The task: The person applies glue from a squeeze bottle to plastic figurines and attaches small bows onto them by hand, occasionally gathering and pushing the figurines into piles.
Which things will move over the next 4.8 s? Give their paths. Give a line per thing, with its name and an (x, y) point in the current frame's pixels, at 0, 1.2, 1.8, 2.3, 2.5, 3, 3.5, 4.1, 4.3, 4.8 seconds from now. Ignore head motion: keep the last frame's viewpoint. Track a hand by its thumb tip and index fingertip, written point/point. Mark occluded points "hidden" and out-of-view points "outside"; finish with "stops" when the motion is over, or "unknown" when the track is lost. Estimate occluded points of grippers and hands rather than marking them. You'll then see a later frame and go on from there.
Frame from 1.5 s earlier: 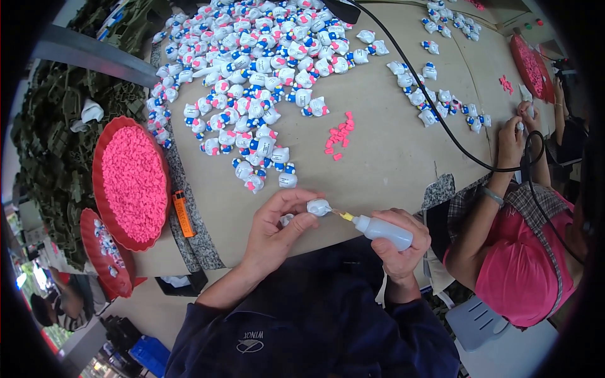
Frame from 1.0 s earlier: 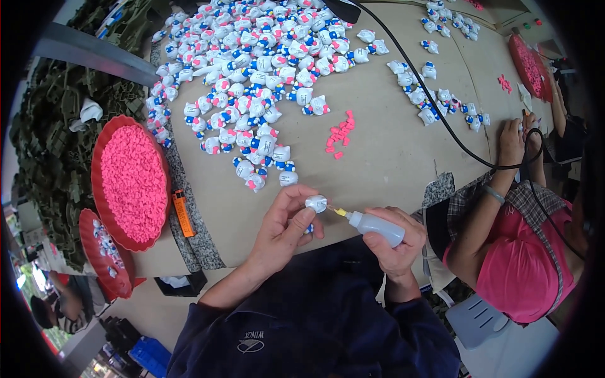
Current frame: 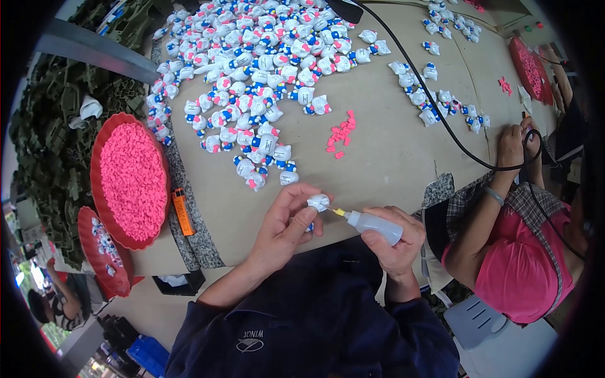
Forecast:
glue squeeze bottle: (375, 227) (380, 220) (334, 174) (323, 174) (323, 174) (323, 174) (323, 174) (323, 176) (368, 202) (378, 228)
white and blue cat figurine: (319, 202) (315, 201) (303, 213) (305, 214) (308, 214) (326, 217) (326, 219) (271, 166) stops
white and blue cat figurine: (309, 227) (308, 226) (297, 238) (298, 239) (298, 236) (297, 231) (280, 223) (258, 212) (293, 220) (303, 220)
small pink bow: (338, 154) (338, 154) (339, 155) (340, 156) (338, 174) (334, 222) (332, 222) hidden hidden hidden
left hand: (314, 208)/(316, 193) (311, 208)/(314, 192) (299, 218)/(307, 200) (301, 219)/(308, 202) (307, 222)/(311, 202) (323, 225)/(328, 205) (320, 222)/(330, 203) (277, 207)/(268, 183) (285, 218)/(294, 205) (301, 225)/(311, 207)
right hand: (360, 230)/(368, 207) (363, 228)/(373, 201) (324, 184)/(336, 161) (355, 163)/(353, 152) (351, 166)/(349, 158) (342, 222)/(345, 206) (336, 219)/(339, 211) (327, 192)/(340, 171) (351, 208)/(361, 184) (363, 235)/(377, 203)

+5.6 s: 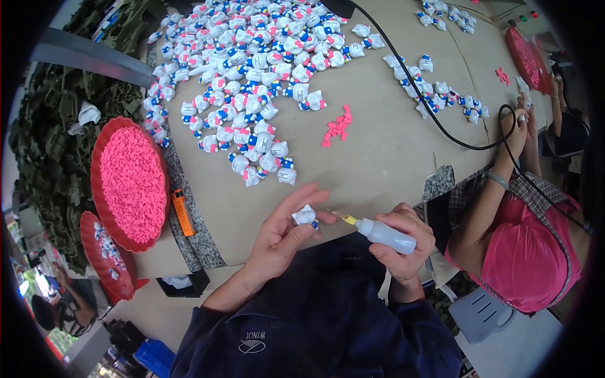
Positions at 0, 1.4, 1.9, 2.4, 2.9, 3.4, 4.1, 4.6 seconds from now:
glue squeeze bottle: (386, 235) (371, 230) (379, 225) (315, 164) (307, 163) stops
white and blue cat figurine: (304, 216) (310, 209) (307, 210) (292, 215) (302, 215) (305, 216) (302, 214) (328, 213)
small pink bow: hidden hidden hidden hidden hidden (345, 112) (347, 161) (347, 206)
left hand: (312, 226)/(316, 190) (315, 223)/(316, 191) (312, 223)/(314, 192) (299, 229)/(299, 199) (306, 227)/(308, 198) (310, 229)/(314, 200) (300, 219)/(304, 196) (330, 226)/(326, 201)
right hand: (363, 245)/(379, 215) (354, 239)/(364, 215) (359, 234)/(370, 208) (317, 175)/(319, 153) (409, 137)/(413, 115) (356, 107)/(346, 99) (354, 182)/(351, 166) (354, 209)/(356, 204)

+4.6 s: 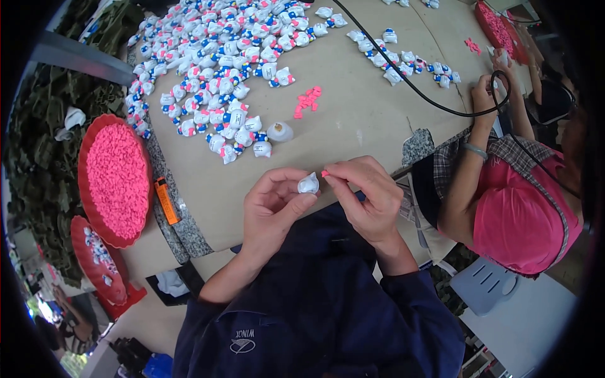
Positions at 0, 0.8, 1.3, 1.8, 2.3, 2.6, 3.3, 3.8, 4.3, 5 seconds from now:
glue squeeze bottle: (280, 131) (280, 131) (280, 131) (280, 131) (310, 136) (330, 141) (321, 136) (329, 140) (334, 140) (349, 139)
white and blue cat figurine: (308, 184) (306, 185) (303, 193) (287, 186) hidden hidden hidden hidden hidden hidden
bunch of cat figurines: (236, 131) (236, 131) (236, 131) (236, 131) (236, 129) (220, 105) (215, 108) stops
small pink bow: (325, 174) (311, 177) (308, 196) (293, 190) hidden hidden hidden hidden hidden hidden
left hand: (311, 197)/(304, 173) (308, 194)/(304, 174) (305, 204)/(306, 181) (287, 195)/(286, 171) (259, 150)/(253, 119) (250, 124)/(245, 98) (275, 82)/(279, 65) (344, 53)/(351, 41) (357, 75)/(368, 55) (359, 63)/(363, 49)
right hand: (333, 177)/(333, 170) (327, 199)/(318, 173) (319, 198)/(316, 186) (306, 194)/(307, 180) (307, 150)/(312, 130) (325, 153)/(332, 135) (316, 143)/(324, 129) (324, 148)/(333, 133) (328, 151)/(336, 135) (339, 149)/(352, 131)

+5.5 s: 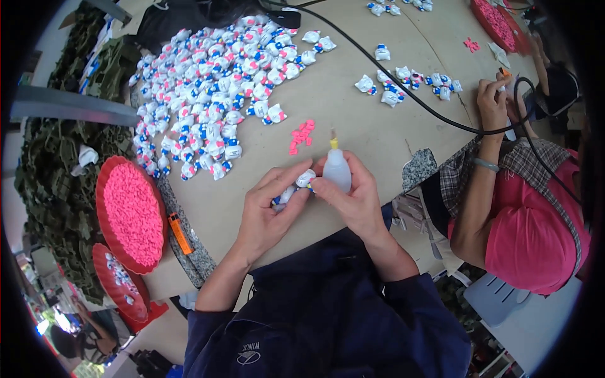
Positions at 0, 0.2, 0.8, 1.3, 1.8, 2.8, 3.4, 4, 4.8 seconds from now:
glue squeeze bottle: (337, 170) (336, 167) (338, 178) (351, 216) (345, 217) (335, 183) (300, 174) stops
white and blue cat figurine: (285, 196) (277, 200) (276, 203) (275, 205) (277, 203) (277, 211) (278, 213) (296, 213) (291, 213)
white and blue cat figurine: (305, 180) (294, 183) (274, 166) (268, 169) stops
small pink bow: hidden hidden hidden hidden hidden hidden (311, 139) (316, 207) (307, 218)
left hand: (305, 192)/(305, 156) (306, 196)/(298, 155) (277, 177)/(275, 155) (289, 215)/(285, 192) (292, 214)/(291, 191) (290, 223)/(289, 201) (292, 225)/(289, 204) (310, 227)/(305, 205) (305, 226)/(303, 202)
right hand: (315, 181)/(322, 162) (313, 182)/(319, 158) (320, 190)/(329, 165) (335, 225)/(344, 195) (334, 225)/(339, 197) (329, 193)/(334, 169) (320, 141)/(321, 134) (325, 212)/(323, 203) (316, 218)/(314, 209)

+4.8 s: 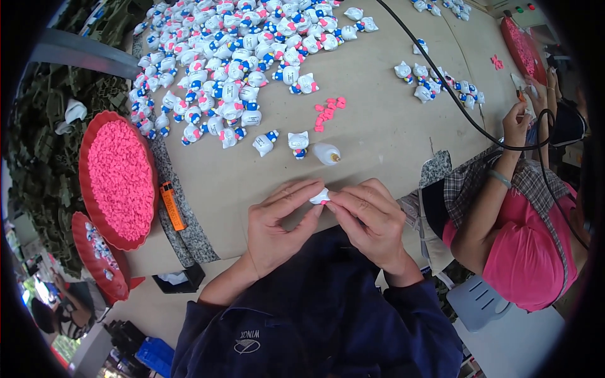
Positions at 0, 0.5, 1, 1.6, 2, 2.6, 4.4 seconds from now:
glue squeeze bottle: (327, 153) (327, 153) (381, 183) (370, 213) (373, 210) (324, 155) (322, 160)
white and blue cat figurine: (320, 197) (280, 157) (266, 166) stops
white and blue cat figurine: (299, 144) (299, 144) (318, 172) (305, 189) (303, 185) (295, 199) (321, 202)
left hand: (318, 210)/(321, 184) (287, 176)/(277, 150) (316, 184)/(312, 165) (311, 201)/(307, 178) (309, 198)/(304, 175) (301, 210)/(298, 190) (323, 214)/(318, 193)
right hand: (333, 203)/(335, 193) (334, 183)/(346, 166) (360, 194)/(379, 166) (352, 223)/(363, 194) (354, 219)/(364, 193) (322, 167)/(326, 142) (336, 207)/(335, 195)

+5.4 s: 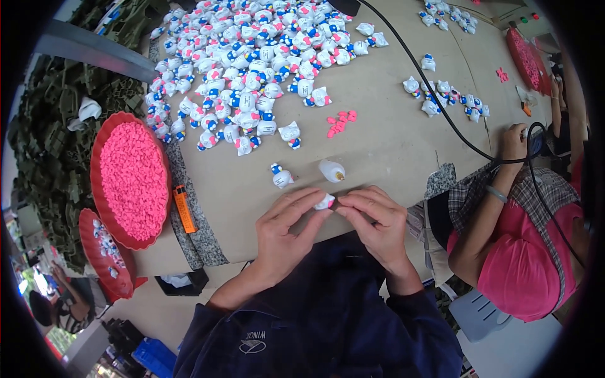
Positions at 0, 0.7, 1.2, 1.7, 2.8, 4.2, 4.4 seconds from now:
glue squeeze bottle: (332, 171) (335, 169) (356, 169) (388, 184) (368, 213) (325, 166) (325, 166)
white and blue cat figurine: (281, 176) (259, 163) stops
white and blue cat figurine: (323, 201) (300, 175) stops
white and blue cat figurine: (290, 134) (290, 134) (292, 133) (323, 205) (308, 187) (309, 204) (320, 204)
small pink bow: (330, 204) (282, 142) stops
left hand: (321, 216)/(322, 194) (260, 177)/(252, 158) (283, 145)/(275, 129) (321, 209)/(324, 186) (314, 200)/(307, 177) (311, 217)/(308, 192) (323, 218)/(320, 193)
right hand: (342, 209)/(345, 199) (330, 180)/(338, 158) (343, 177)/(351, 157) (369, 191)/(386, 163) (349, 220)/(360, 193) (366, 152)/(362, 142) (360, 202)/(357, 191)

